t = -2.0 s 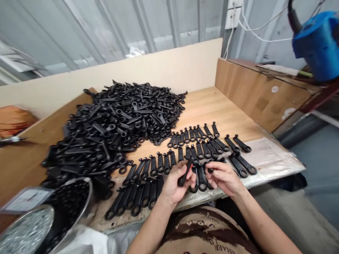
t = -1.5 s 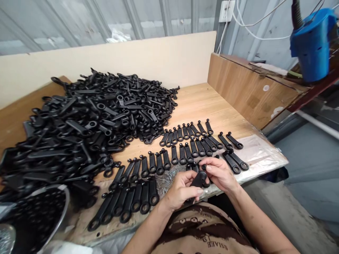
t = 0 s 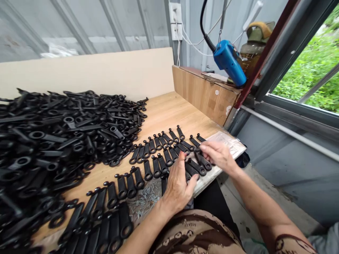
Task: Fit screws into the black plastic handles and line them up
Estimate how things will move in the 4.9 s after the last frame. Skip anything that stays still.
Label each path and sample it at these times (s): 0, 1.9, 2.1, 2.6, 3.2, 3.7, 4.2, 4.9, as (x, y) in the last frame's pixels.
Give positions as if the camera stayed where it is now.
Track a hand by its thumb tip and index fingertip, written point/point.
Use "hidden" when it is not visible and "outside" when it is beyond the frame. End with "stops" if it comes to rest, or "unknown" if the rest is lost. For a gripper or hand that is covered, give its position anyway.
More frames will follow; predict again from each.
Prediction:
black plastic handle: (203, 161) hidden hidden hidden hidden (213, 159) stops
black plastic handle: hidden hidden hidden hidden (114, 152) (99, 180) (164, 185) (178, 195)
small black ball: hidden hidden hidden hidden hidden (159, 181) (173, 176) (186, 192)
left hand: (193, 176)/(184, 153) outside outside/(33, 245) (30, 218)/(38, 209) (118, 155)/(116, 153) (94, 194)/(96, 179) (162, 194)/(169, 176) (174, 203)/(182, 184)
right hand: (201, 148)/(200, 153) (128, 168)/(130, 172) (129, 170)/(132, 174) (123, 163)/(124, 166) (188, 164)/(185, 165) (162, 182)/(156, 177) (175, 179)/(171, 173) (189, 195)/(178, 187)

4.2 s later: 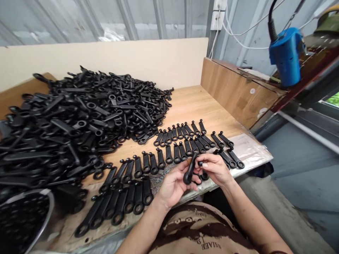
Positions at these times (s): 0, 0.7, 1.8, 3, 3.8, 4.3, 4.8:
black plastic handle: (190, 169) (202, 181) (206, 166) (211, 165) (242, 146) (244, 157) (244, 157)
small black ball: (200, 164) (210, 181) (214, 166) hidden hidden hidden hidden
left hand: (187, 176)/(195, 163) (196, 187)/(206, 173) (207, 169)/(207, 160) (209, 173)/(206, 158) (176, 167)/(169, 154) (174, 181)/(176, 172) (112, 192)/(120, 185)
right hand: (203, 166)/(198, 160) (212, 185)/(203, 175) (216, 167)/(213, 162) (215, 168)/(213, 163) (238, 136)/(239, 140) (235, 145)/(236, 145) (148, 140)/(148, 141)

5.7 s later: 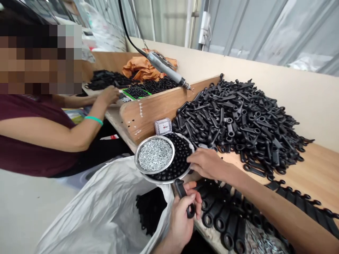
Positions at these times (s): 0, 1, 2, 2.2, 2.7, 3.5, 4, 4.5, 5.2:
black plastic handle: (184, 198) (219, 209) outside outside outside outside outside hidden hidden
small black ball: hidden (254, 211) outside outside outside hidden hidden hidden hidden
left hand: (194, 193)/(195, 181) (239, 223)/(238, 230) outside outside outside outside outside outside outside
right hand: (193, 168)/(194, 170) (257, 220)/(247, 206) outside outside outside outside outside unknown

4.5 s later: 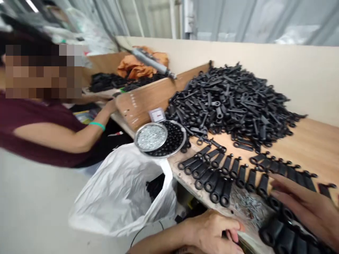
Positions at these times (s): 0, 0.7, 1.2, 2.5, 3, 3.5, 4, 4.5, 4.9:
black plastic handle: (217, 145) (217, 145) (217, 143) (169, 175) (168, 175) (248, 188) (313, 236) (297, 233) (300, 237)
small black ball: hidden hidden hidden hidden hidden (282, 196) outside hidden hidden
left hand: outside/(247, 242) (190, 223)/(200, 210) (193, 213)/(200, 208) (174, 177)/(178, 173) (174, 177)/(178, 172) (254, 197)/(256, 198) (321, 246)/(327, 246) (301, 241)/(306, 233) (298, 240)/(304, 229)

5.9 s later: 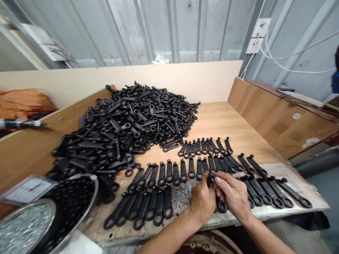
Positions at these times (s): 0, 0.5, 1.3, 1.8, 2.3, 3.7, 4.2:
black plastic handle: (211, 179) (215, 181) (256, 165) (264, 165) stops
black plastic handle: (171, 147) (171, 147) (171, 147) (171, 147) (168, 148) (115, 251) outside
left hand: (212, 183)/(214, 178) (216, 184)/(215, 172) (233, 198)/(217, 167) (209, 220)/(210, 203) (163, 220)/(174, 208) (105, 247)/outside (107, 246)/outside
right hand: (215, 179)/(211, 176) (224, 188)/(222, 179) (262, 156)/(256, 155) (255, 152)/(257, 153) (168, 151)/(169, 152) (73, 215)/(74, 204) (71, 195)/(70, 195)

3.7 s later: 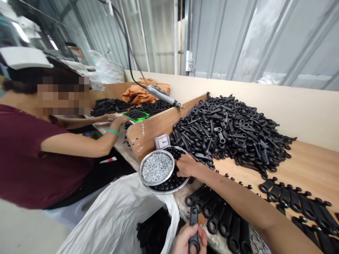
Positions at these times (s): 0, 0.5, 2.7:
right hand: (177, 174)/(177, 165) (182, 159)/(179, 159) unknown

